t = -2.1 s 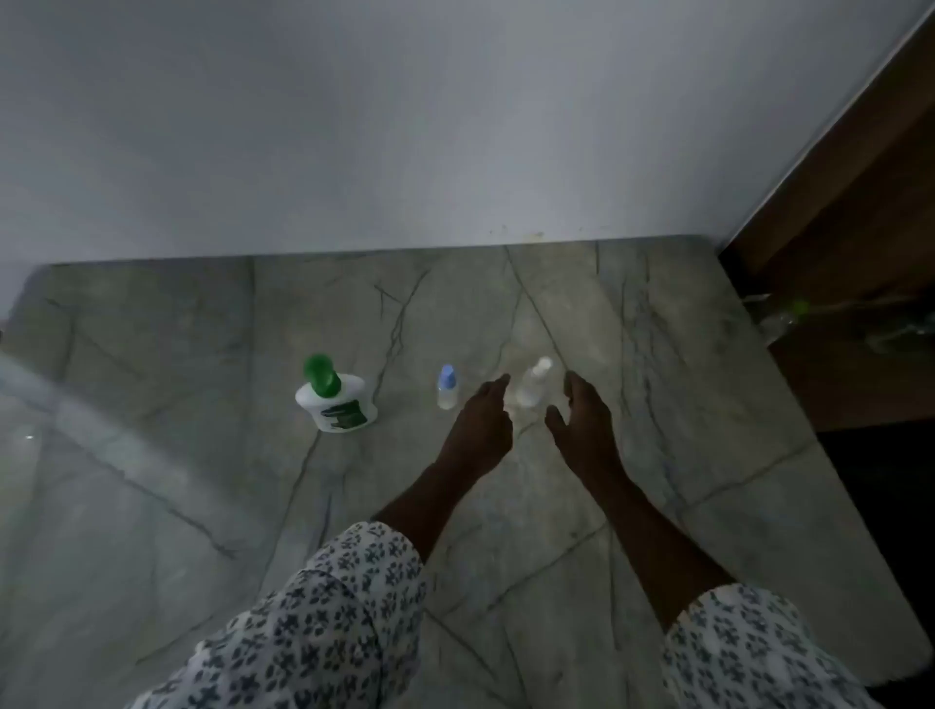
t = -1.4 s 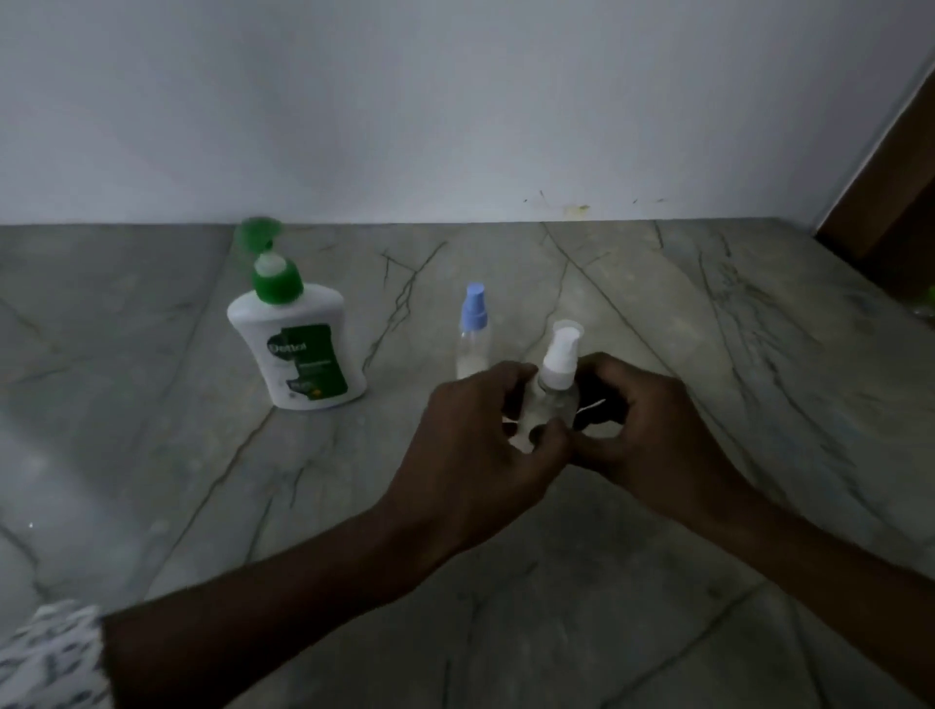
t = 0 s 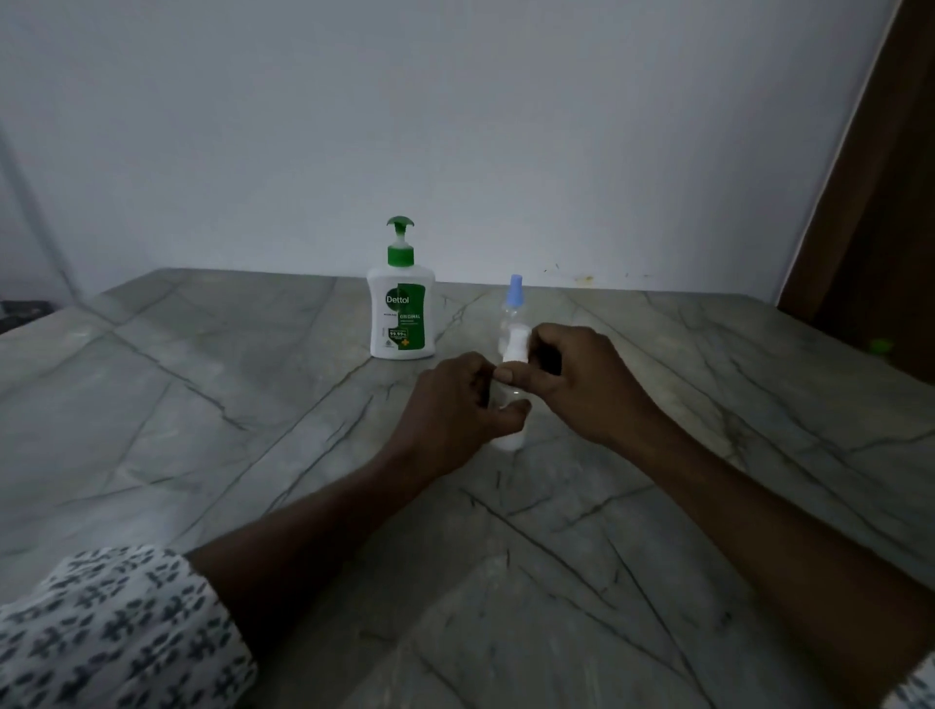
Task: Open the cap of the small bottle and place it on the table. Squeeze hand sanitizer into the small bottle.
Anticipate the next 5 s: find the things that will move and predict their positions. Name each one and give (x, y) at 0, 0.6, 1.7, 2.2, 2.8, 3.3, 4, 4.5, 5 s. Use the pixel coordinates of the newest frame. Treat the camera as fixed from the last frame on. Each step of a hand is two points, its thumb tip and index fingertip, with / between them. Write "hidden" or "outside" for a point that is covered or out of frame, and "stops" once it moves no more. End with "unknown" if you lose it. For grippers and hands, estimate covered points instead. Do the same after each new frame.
white spray cap with tube: (516, 346) (516, 344) (548, 296) (569, 323) (533, 373) (558, 386) (542, 367) stops
white Dettol bottle with green pump: (400, 307) (400, 307) (400, 307) (400, 307) (400, 307) (400, 307) (404, 310) (386, 334) (380, 365)
left hand: (525, 405)/(498, 393) (527, 403)/(502, 383) (530, 407)/(504, 386) (531, 406)/(503, 391) (523, 383)/(492, 327) (466, 333)/(449, 298) (405, 313)/(376, 281) (412, 334)/(390, 302) (309, 209)/(391, 246)
right hand: (496, 371)/(524, 374) (510, 363)/(546, 288) (550, 306)/(544, 291) (569, 334)/(570, 313) (530, 392)/(523, 358) (536, 402)/(540, 346) (565, 370)/(555, 336) (572, 363)/(554, 331) (564, 339)/(534, 326)

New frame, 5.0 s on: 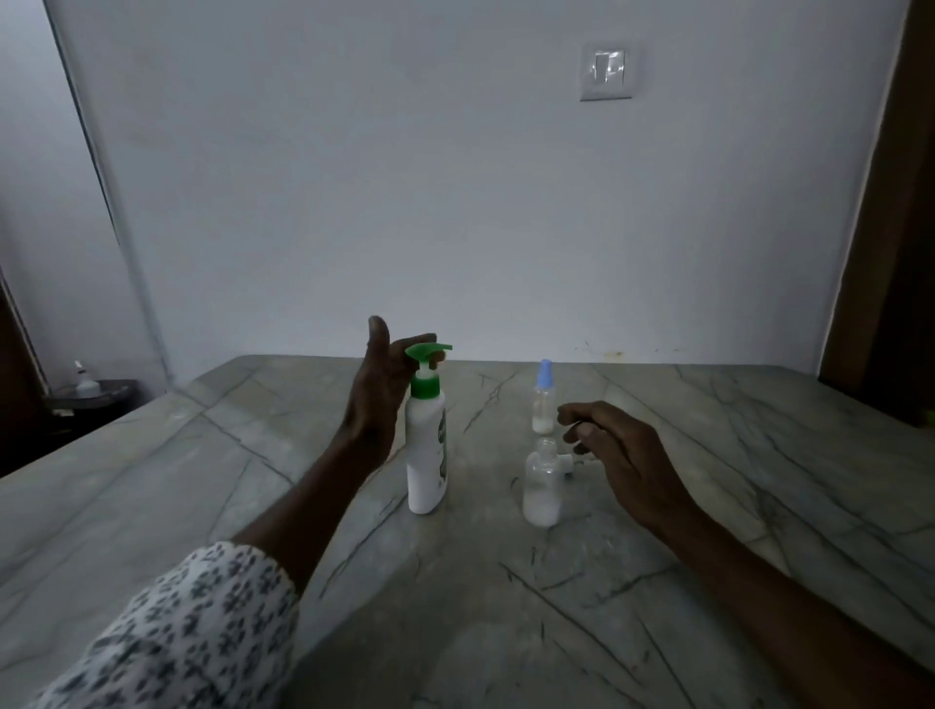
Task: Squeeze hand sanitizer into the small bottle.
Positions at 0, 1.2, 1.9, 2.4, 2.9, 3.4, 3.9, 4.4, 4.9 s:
small clear plastic bottle: (544, 487) (527, 408) (545, 401) (538, 411) stops
left hand: (373, 323)/(436, 345) (459, 339)/(490, 402) (487, 351)/(502, 397) (490, 354)/(496, 392) (491, 356)/(497, 391) (495, 352)/(496, 416) (489, 356)/(499, 404) (487, 365)/(495, 405) (487, 366)/(489, 405)
right hand: (586, 425)/(560, 412) (503, 423)/(513, 395) (523, 419)/(530, 384) (515, 429)/(528, 395) (531, 438)/(539, 397) (535, 441)/(543, 411) (531, 443)/(541, 408) stops

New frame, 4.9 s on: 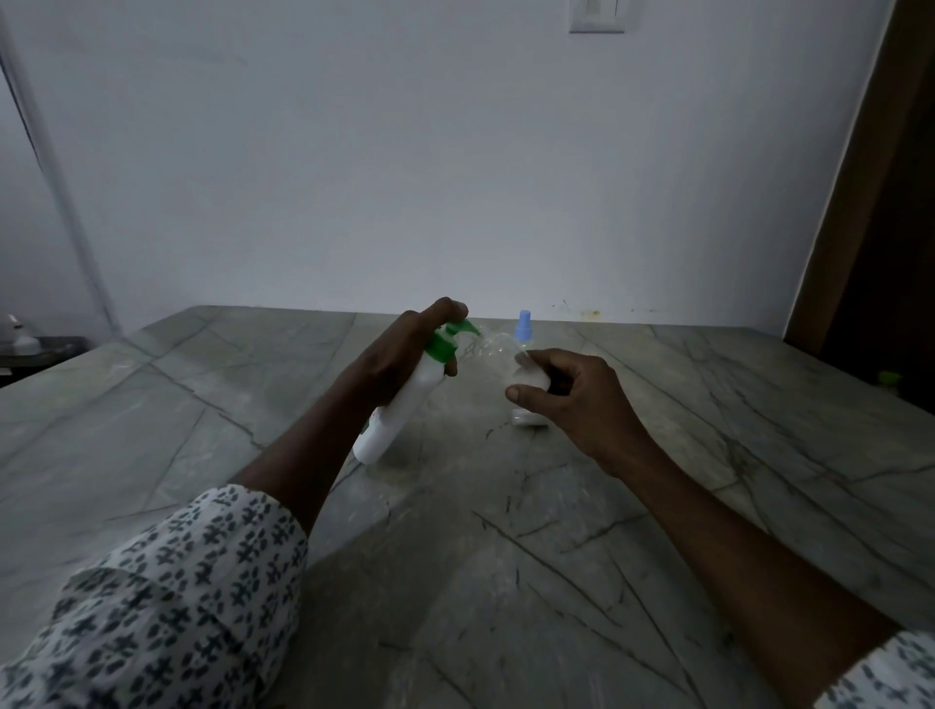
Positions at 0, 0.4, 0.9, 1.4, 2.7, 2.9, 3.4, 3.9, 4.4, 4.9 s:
left hand: (465, 305)/(466, 349) (464, 295)/(472, 331) (469, 291)/(475, 351) (468, 302)/(467, 352) (463, 301)/(467, 351) (458, 300)/(466, 345) (451, 298)/(462, 331) (456, 286)/(474, 340) (459, 287)/(468, 347) (452, 297)/(460, 342)

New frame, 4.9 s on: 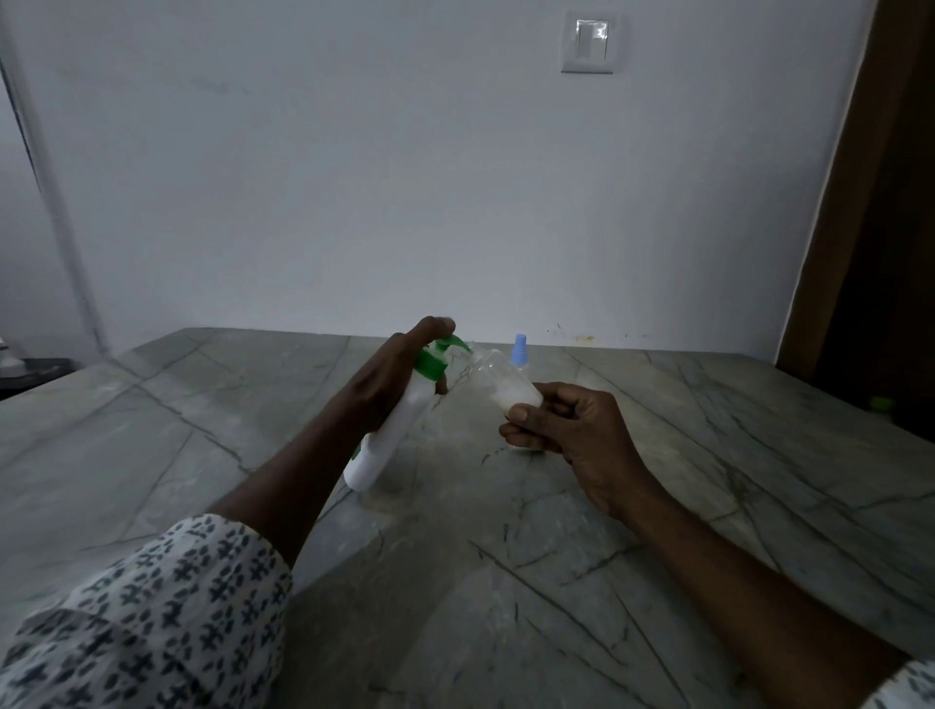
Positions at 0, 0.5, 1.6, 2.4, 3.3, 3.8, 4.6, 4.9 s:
left hand: (449, 319)/(456, 364) (451, 326)/(456, 371) (455, 323)/(462, 371) (454, 318)/(464, 370) (463, 318)/(461, 382) (465, 314)/(458, 389) (465, 321)/(466, 375) (463, 320)/(464, 378)

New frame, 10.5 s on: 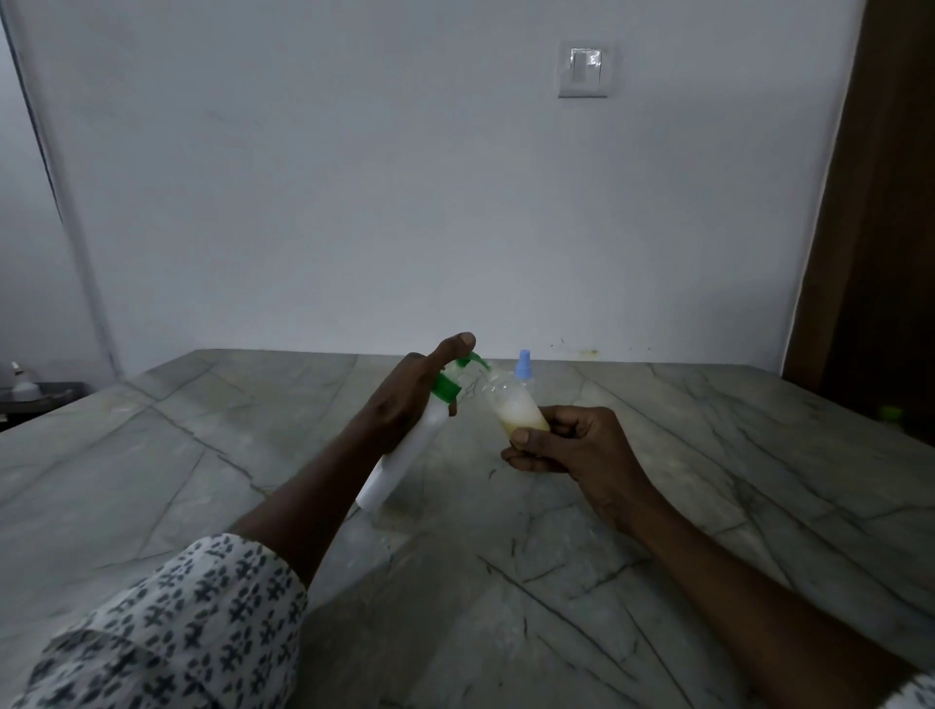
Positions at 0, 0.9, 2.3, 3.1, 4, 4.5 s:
left hand: (474, 334)/(472, 400) (461, 342)/(466, 391) (463, 344)/(471, 392) (463, 350)/(471, 386) (465, 334)/(476, 396) (459, 338)/(468, 396)

